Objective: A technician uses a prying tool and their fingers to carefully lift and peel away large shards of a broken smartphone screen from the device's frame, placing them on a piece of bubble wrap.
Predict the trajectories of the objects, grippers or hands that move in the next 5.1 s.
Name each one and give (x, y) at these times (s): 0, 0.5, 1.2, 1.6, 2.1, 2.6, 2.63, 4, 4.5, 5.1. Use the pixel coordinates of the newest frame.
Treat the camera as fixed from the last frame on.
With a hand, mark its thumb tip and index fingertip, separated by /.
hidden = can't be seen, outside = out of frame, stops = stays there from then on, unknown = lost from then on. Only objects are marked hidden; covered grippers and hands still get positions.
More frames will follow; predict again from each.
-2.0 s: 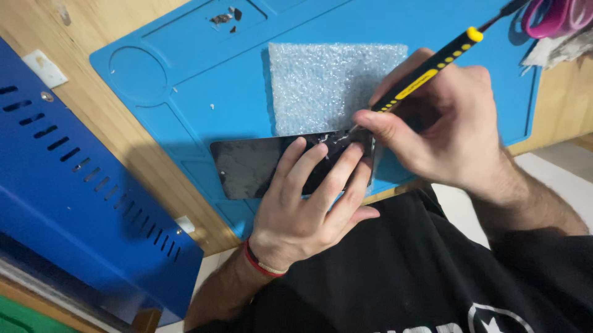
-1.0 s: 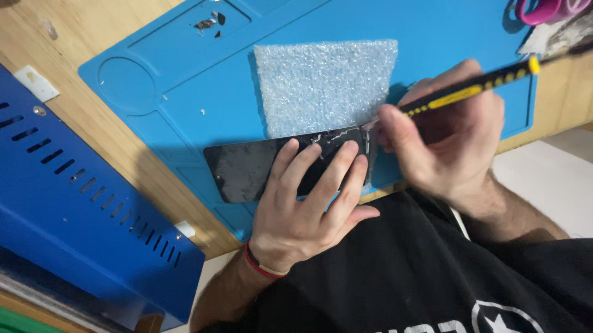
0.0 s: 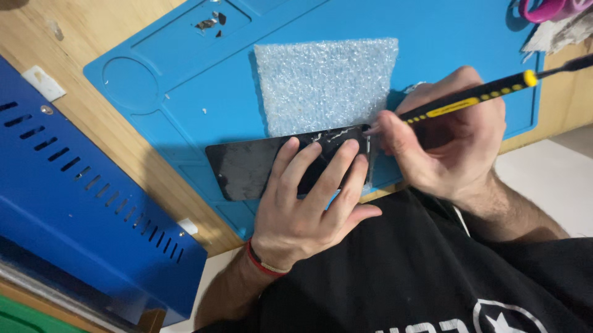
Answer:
cracked black phone screen: (287, 166) (288, 168) (288, 166) (293, 174) (302, 181) (299, 89) (330, 88) (325, 43) outside outside
yellow and black pry tool: (461, 101) (466, 92) (459, 97) (466, 64) (410, 64) stops
left hand: (390, 208)/(363, 161) (388, 210)/(363, 161) (388, 210)/(363, 159) (346, 189)/(341, 165) (340, 202)/(302, 141) (275, 318)/(204, 297) (260, 307)/(204, 248) (281, 67)/outside (252, 47)/outside (308, 70)/(288, 7)
right hand: (384, 111)/(413, 105) (383, 108)/(419, 97) (378, 110)/(412, 100) (417, 117)/(483, 34) (435, 142)/(441, 125) (385, 162)/(390, 118) (382, 163)/(378, 105) (306, 141)/(305, 18) (297, 153)/(298, 30) (319, 172)/(304, 17)

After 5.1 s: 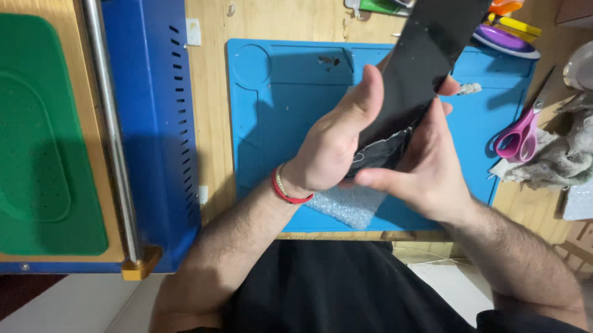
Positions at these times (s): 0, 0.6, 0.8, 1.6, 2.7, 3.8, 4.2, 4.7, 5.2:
cracked black phone screen: (417, 79) (401, 78) (353, 69) (343, 74) (369, 83) (384, 82) (376, 84) (397, 81) (385, 82)
left hand: (369, 117)/(376, 76) (361, 101)/(364, 58) (298, 48)/(398, 31) (317, 94)/(366, 40) (330, 78)/(391, 40) (344, 92)/(401, 39) (341, 121)/(337, 83) (370, 92)/(413, 50) (356, 77)/(401, 40)
right hand: (364, 178)/(393, 85) (363, 164)/(388, 78) (435, 101)/(451, 115) (350, 163)/(362, 159) (385, 159)/(390, 159) (372, 161)/(373, 160) (400, 132)/(413, 138) (380, 134)/(389, 136) (392, 154)/(398, 160)

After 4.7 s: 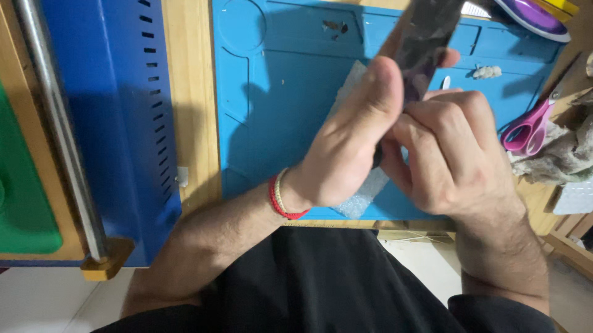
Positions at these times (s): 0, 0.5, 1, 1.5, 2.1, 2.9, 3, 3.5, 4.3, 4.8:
cracked black phone screen: (419, 60) (404, 59) (394, 73) (417, 67) (413, 78) (420, 82) (414, 83) (409, 84) (415, 81) (414, 79)
left hand: (389, 72)/(440, 22) (373, 52)/(426, 8) (344, 45)/(437, 32) (358, 121)/(365, 73) (357, 113)/(355, 75) (366, 114)/(357, 65) (355, 106)/(356, 61) (356, 102)/(346, 55) (367, 104)/(363, 52) (367, 101)/(370, 49)
right hand: (389, 122)/(399, 125) (400, 146)/(406, 153) (531, 102)/(512, 105) (429, 155)/(416, 83) (384, 167)/(398, 100) (386, 151)/(392, 114) (386, 159)/(394, 95) (391, 183)/(398, 98) (390, 180)/(399, 93) (362, 166)/(391, 92)

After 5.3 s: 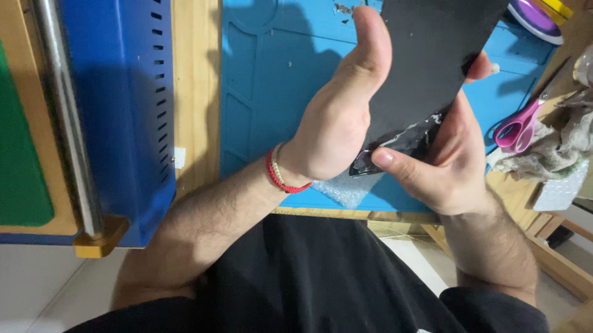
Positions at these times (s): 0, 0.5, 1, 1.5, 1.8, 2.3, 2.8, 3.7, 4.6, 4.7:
cracked black phone screen: (424, 65) (435, 62) (426, 61) (422, 60) (425, 58) (426, 58) (433, 64) (520, 79) (423, 141) (422, 143)
left hand: (376, 77)/(380, 25) (390, 44)/(479, 57) (384, 34)/(459, 50) (386, 61)/(393, 6) (386, 66)/(397, 7) (388, 42)/outside (392, 15)/outside (448, 57)/(438, 48) (460, 93)/(431, 96) (449, 82)/(434, 96)
right hand: (383, 156)/(406, 71) (366, 159)/(411, 66) (367, 155)/(408, 57) (380, 153)/(405, 61) (370, 154)/(409, 55) (379, 159)/(408, 55) (407, 167)/(420, 86) (501, 76)/(527, 27) (440, 105)/(359, 114) (423, 103)/(366, 145)

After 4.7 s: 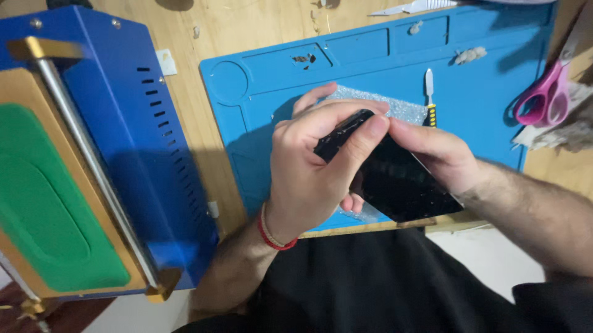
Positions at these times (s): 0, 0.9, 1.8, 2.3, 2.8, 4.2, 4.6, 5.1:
cracked black phone screen: (389, 168) (400, 172) (404, 176) (400, 160) (390, 153) (364, 160) (362, 160) (357, 160)
left hand: (380, 120)/(385, 125) (355, 130)/(386, 87) (360, 123)/(389, 78) (351, 146)/(371, 75) (375, 138)/(419, 83) (368, 137)/(364, 117) (372, 139)/(365, 115) (378, 145)/(372, 120)
right hand: (388, 127)/(347, 176) (384, 120)/(335, 175) (390, 125)/(371, 155) (439, 94)/(390, 109) (400, 110)/(398, 116) (357, 113)/(344, 143) (351, 124)/(335, 136) (371, 138)/(323, 136)

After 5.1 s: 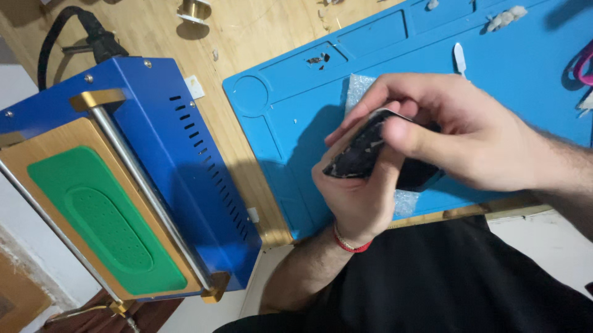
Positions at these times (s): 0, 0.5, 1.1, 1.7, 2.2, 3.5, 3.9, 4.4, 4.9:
cracked black phone screen: (382, 153) (381, 155) (390, 160) (376, 159) (388, 170) (393, 170) (399, 168) (449, 166) (450, 173)
left hand: (404, 133)/(396, 107) (399, 131)/(395, 106) (401, 139)/(391, 115) (371, 136)/(324, 115) (387, 142)/(309, 79) (395, 130)/(267, 70) (400, 120)/(274, 63) (402, 128)/(293, 67) (402, 148)/(325, 72)
right hand: (388, 129)/(343, 132) (376, 119)/(326, 101) (391, 142)/(330, 78) (385, 127)/(392, 110) (389, 160)/(406, 167) (394, 159)/(405, 173) (394, 159)/(414, 178) (409, 153)/(403, 159) (418, 164)/(405, 163)

